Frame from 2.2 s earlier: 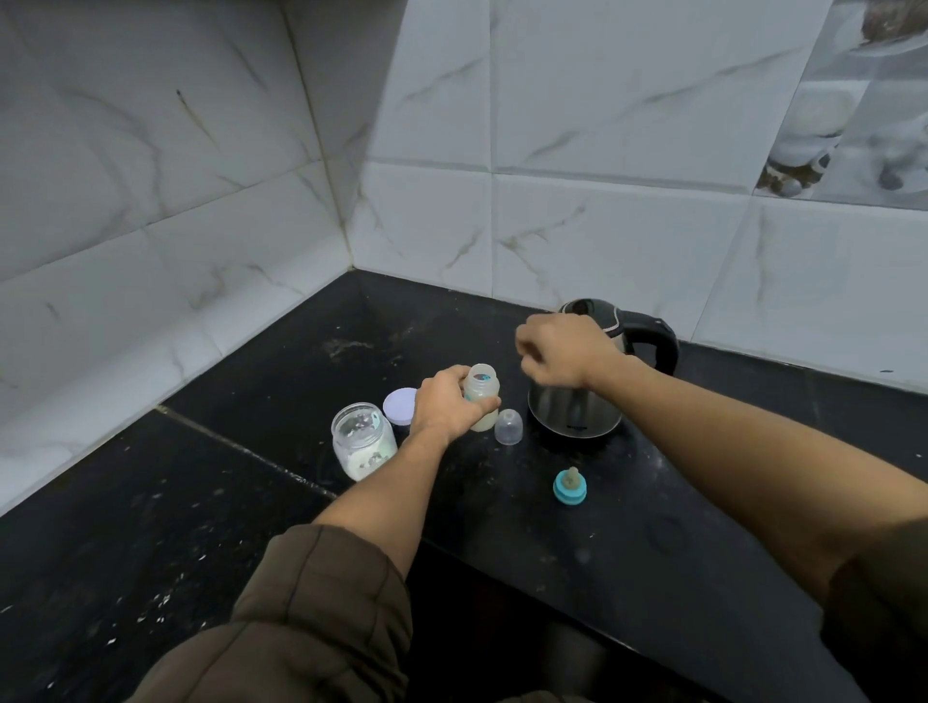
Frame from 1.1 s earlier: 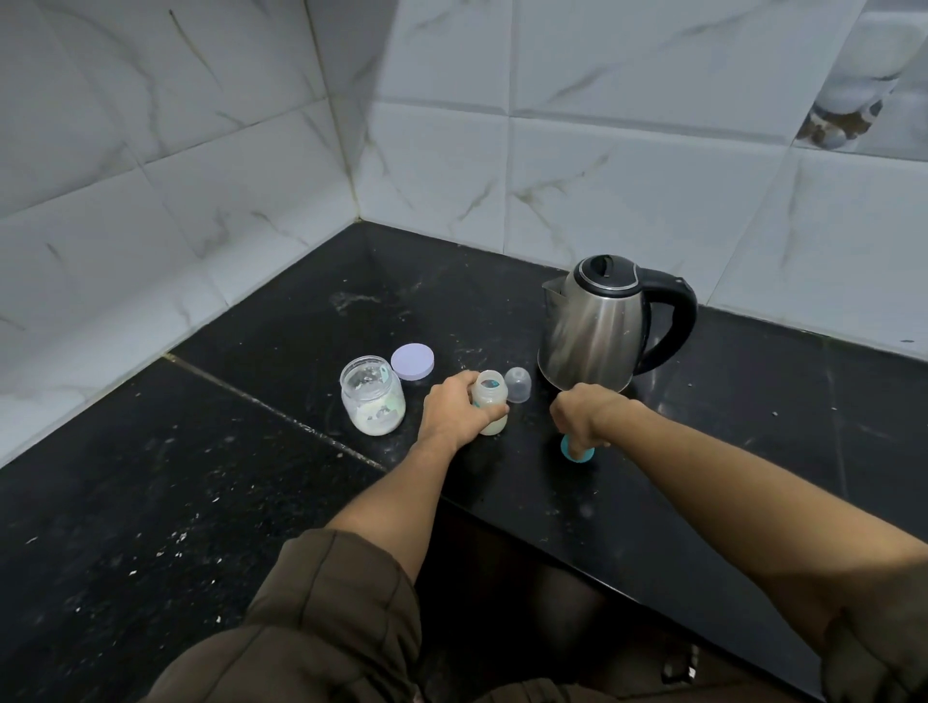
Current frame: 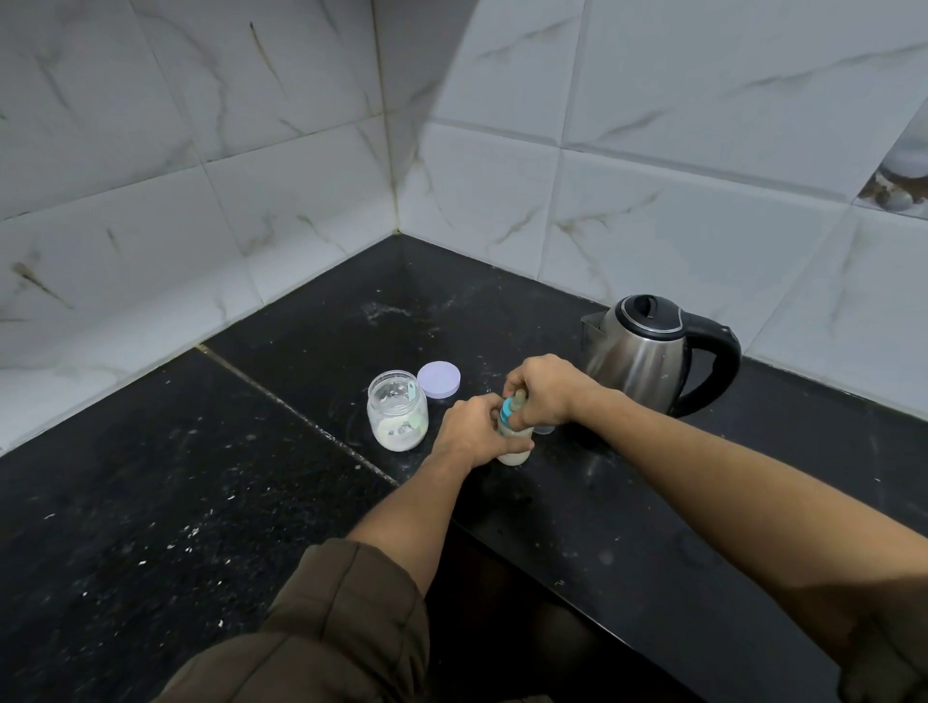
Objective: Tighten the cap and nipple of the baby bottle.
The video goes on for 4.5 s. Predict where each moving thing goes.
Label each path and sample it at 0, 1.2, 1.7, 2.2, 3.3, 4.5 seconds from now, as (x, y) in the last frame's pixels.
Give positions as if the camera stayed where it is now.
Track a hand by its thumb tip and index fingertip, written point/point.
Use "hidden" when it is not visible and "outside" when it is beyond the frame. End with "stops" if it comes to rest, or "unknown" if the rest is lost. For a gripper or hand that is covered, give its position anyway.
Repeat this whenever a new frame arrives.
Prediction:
right hand: (511, 423)/(510, 405) (510, 427)/(516, 401) (515, 435)/(510, 401) (509, 418)/(523, 399) (512, 427)/(514, 407) (538, 416)/(534, 397)

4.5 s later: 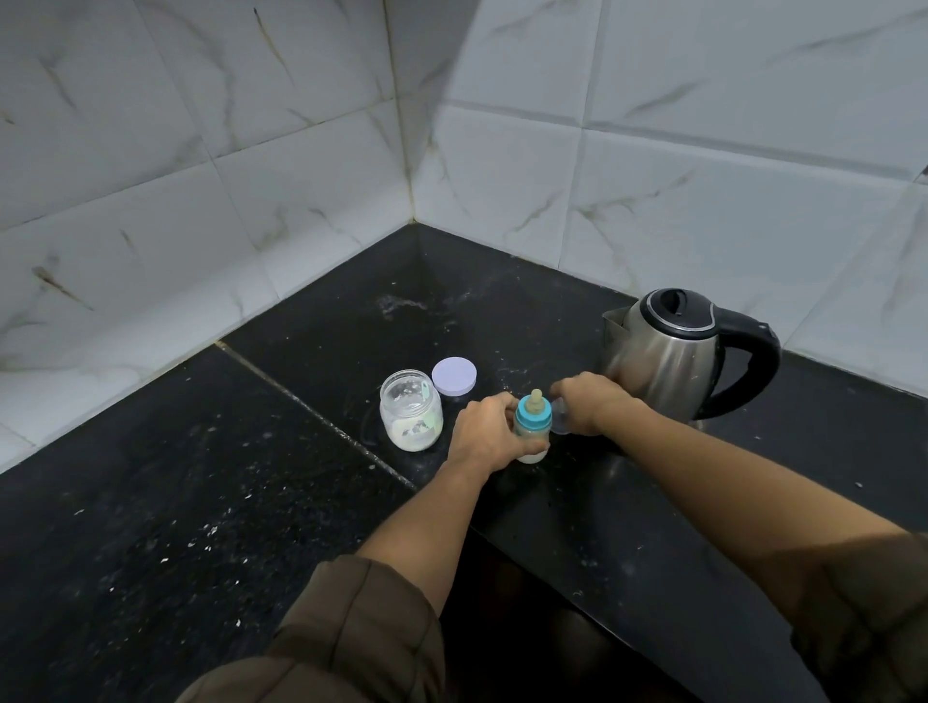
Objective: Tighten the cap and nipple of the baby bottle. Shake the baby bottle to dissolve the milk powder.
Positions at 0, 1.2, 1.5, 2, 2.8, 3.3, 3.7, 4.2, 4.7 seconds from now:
translucent baby bottle: (532, 439) (530, 445) (530, 444) (529, 431) (544, 360) (523, 302) (527, 286) (509, 287) (511, 285)
bottle nipple with teal ring: (534, 409) (531, 419) (531, 419) (530, 405) (538, 319) (542, 253) (550, 232) (525, 226) (529, 223)
clear dome bottle cap: (560, 415) (532, 405) (531, 405) (531, 388) (537, 301) (550, 229) (560, 208) (532, 201) (538, 198)
left hand: (546, 446)/(522, 417) (546, 447)/(520, 427) (546, 444)/(519, 427) (550, 432)/(522, 413) (559, 322)/(523, 349) (473, 285)/(473, 327) (471, 296)/(468, 325) (475, 310)/(472, 321) (474, 306)/(469, 317)
right hand: (557, 416)/(552, 396) (539, 416)/(529, 403) (537, 413)/(535, 396) (542, 445)/(528, 346) (525, 363)/(537, 272) (518, 283)/(562, 210) (525, 263)/(564, 199) (507, 261)/(533, 195) (520, 241)/(544, 188)

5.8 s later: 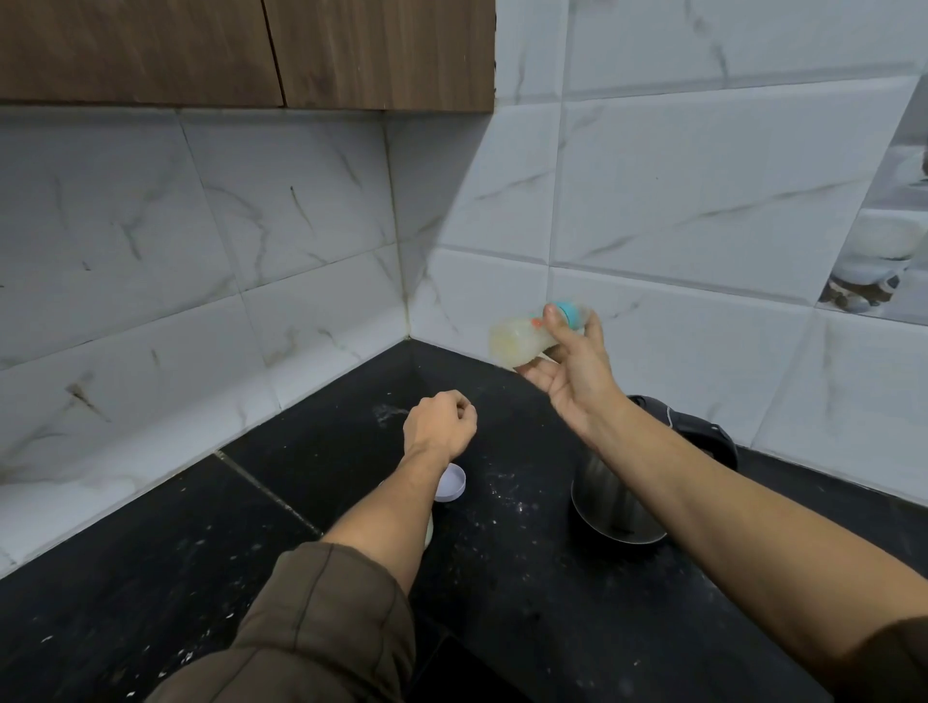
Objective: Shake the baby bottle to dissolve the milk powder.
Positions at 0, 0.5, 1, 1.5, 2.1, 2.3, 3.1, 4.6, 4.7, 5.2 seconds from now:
translucent baby bottle: (523, 339) (516, 347) (500, 369) (497, 388) (499, 386) (527, 337) (509, 357) (521, 343) (504, 371) (500, 389)
bottle nipple with teal ring: (567, 316) (554, 318) (507, 330) (502, 335) (510, 333) (574, 316) (546, 317) hidden (526, 325) (512, 332)
clear dome bottle cap: (583, 313) (567, 312) (535, 319) (504, 326) (515, 318) (524, 315) (561, 306) hidden hidden (517, 315)
right hand: (534, 316)/(550, 307) (525, 322)/(528, 313) (514, 330)/(501, 339) (505, 345)/(490, 341) (519, 334)/(511, 323) (538, 319)/(547, 308) (527, 327)/(555, 302) (545, 311)/(538, 319) (520, 332)/(511, 326) (513, 345)/(505, 321)

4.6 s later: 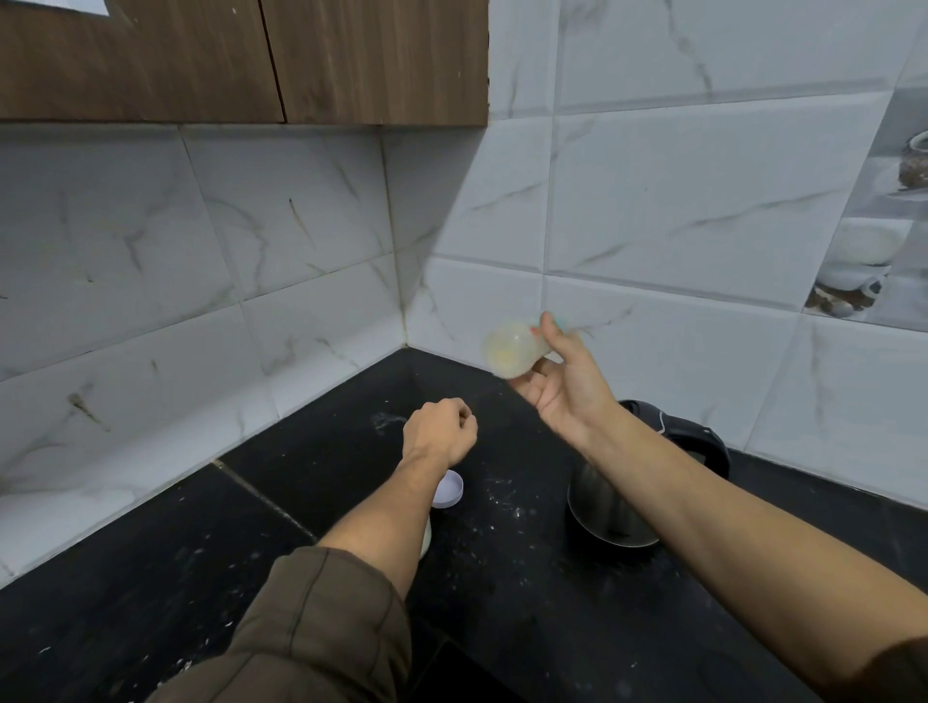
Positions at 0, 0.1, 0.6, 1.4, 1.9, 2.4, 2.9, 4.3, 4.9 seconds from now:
translucent baby bottle: (516, 349) (500, 377) (496, 394) (500, 383) (504, 387) (504, 391) (510, 384) (518, 364) (508, 391)
clear dome bottle cap: hidden hidden (511, 322) (538, 316) (541, 322) (530, 324) (537, 319) hidden (539, 329)
right hand: (538, 317)/(532, 326) (514, 338)/(506, 333) (507, 351)/(500, 328) (510, 352)/(543, 307) (517, 356)/(537, 323) (516, 355)/(525, 325) (530, 339)/(532, 321) (528, 337)/(516, 355) (519, 354)/(532, 330)

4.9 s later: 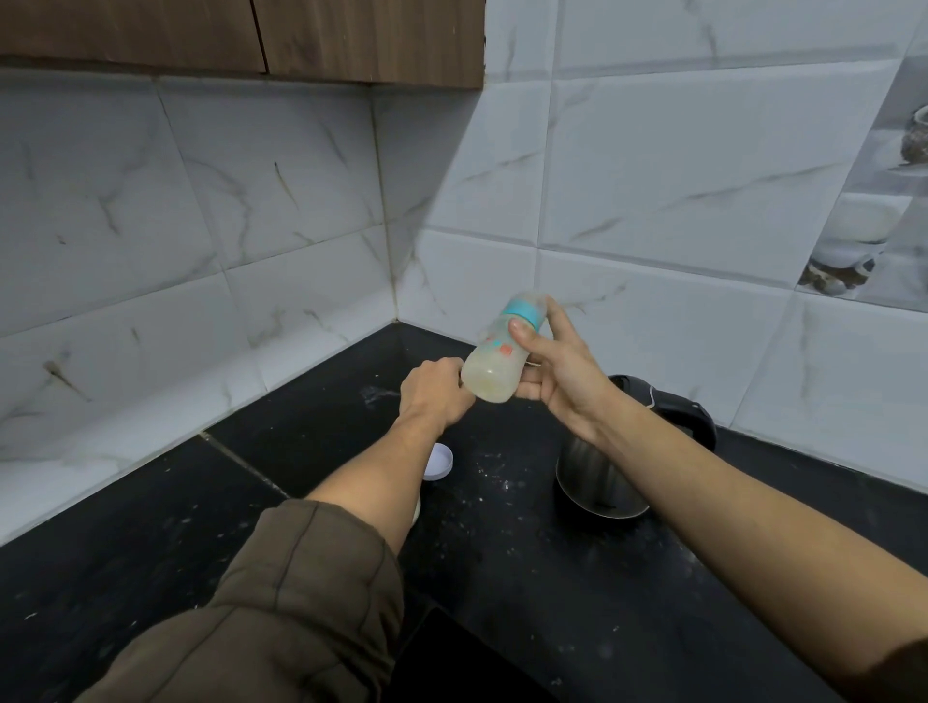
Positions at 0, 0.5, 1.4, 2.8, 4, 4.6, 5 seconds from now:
translucent baby bottle: (499, 362) (504, 349) (511, 346) (533, 315) (505, 338) (509, 346) (503, 392)
bottle nipple with teal ring: (523, 313) (539, 309) (545, 311) (581, 295) (544, 297) (550, 321) (524, 358)
clear dome bottle cap: (532, 300) (552, 300) hidden (604, 289) (558, 287) hidden hidden
right hand: (511, 324)/(525, 301) (522, 312)/(537, 298) (535, 308)/(530, 312) (545, 296)/(594, 280) (535, 299)/(550, 284) (522, 322)/(512, 333) (506, 368)/(500, 384)

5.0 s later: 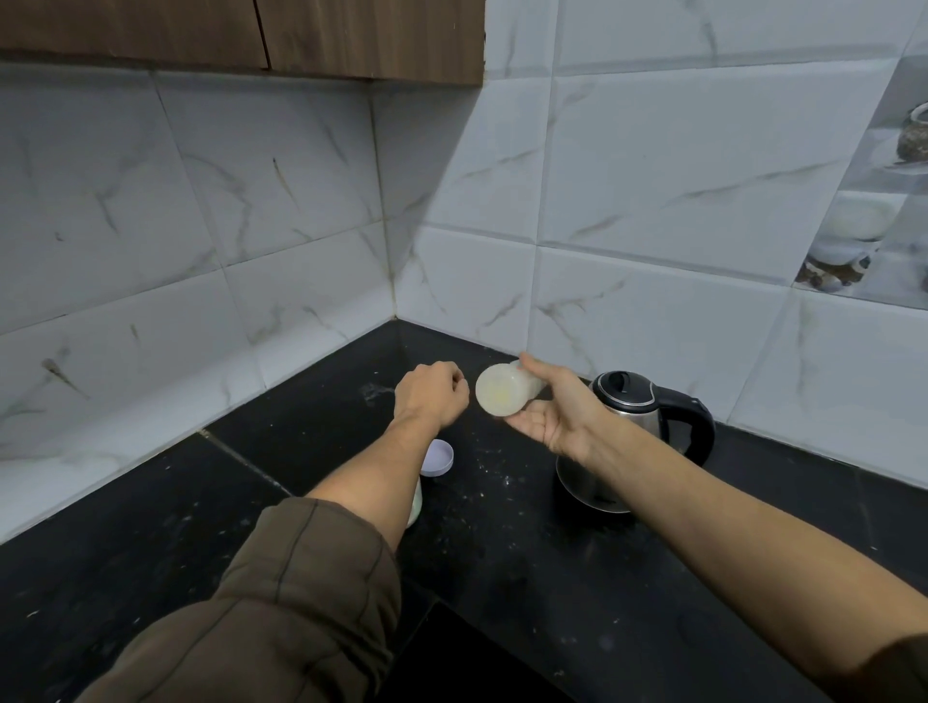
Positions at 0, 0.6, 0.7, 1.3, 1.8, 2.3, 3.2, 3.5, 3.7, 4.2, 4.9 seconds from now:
translucent baby bottle: (506, 388) (496, 436) (497, 425) (516, 380) (487, 401) (487, 405) (494, 395) (488, 415) (498, 385) (492, 397) (510, 372)
bottle nipple with teal ring: (527, 354) (491, 405) (498, 395) (561, 361) (517, 361) (514, 363) (507, 368) (495, 364) (498, 362) (505, 358) (555, 349)
clear dome bottle cap: hidden hidden hidden (578, 358) (527, 349) (524, 348) (506, 354) (499, 356) (509, 354) (534, 350) (570, 345)
left hand: (458, 381)/(459, 380) (451, 393)/(453, 397) (450, 394)/(452, 398) (445, 394)/(448, 398) (450, 398)/(450, 398) (448, 398)/(447, 396) (447, 389)/(448, 389) stops
right hand: (509, 364)/(503, 380) (496, 396)/(484, 412) (499, 389)/(490, 403) (535, 353)/(538, 359) (498, 369)/(507, 352) (500, 369)/(513, 348) (510, 363)/(494, 373) (495, 369)/(483, 370) (515, 353)/(499, 366) (505, 362)/(493, 362) (534, 344)/(546, 335)

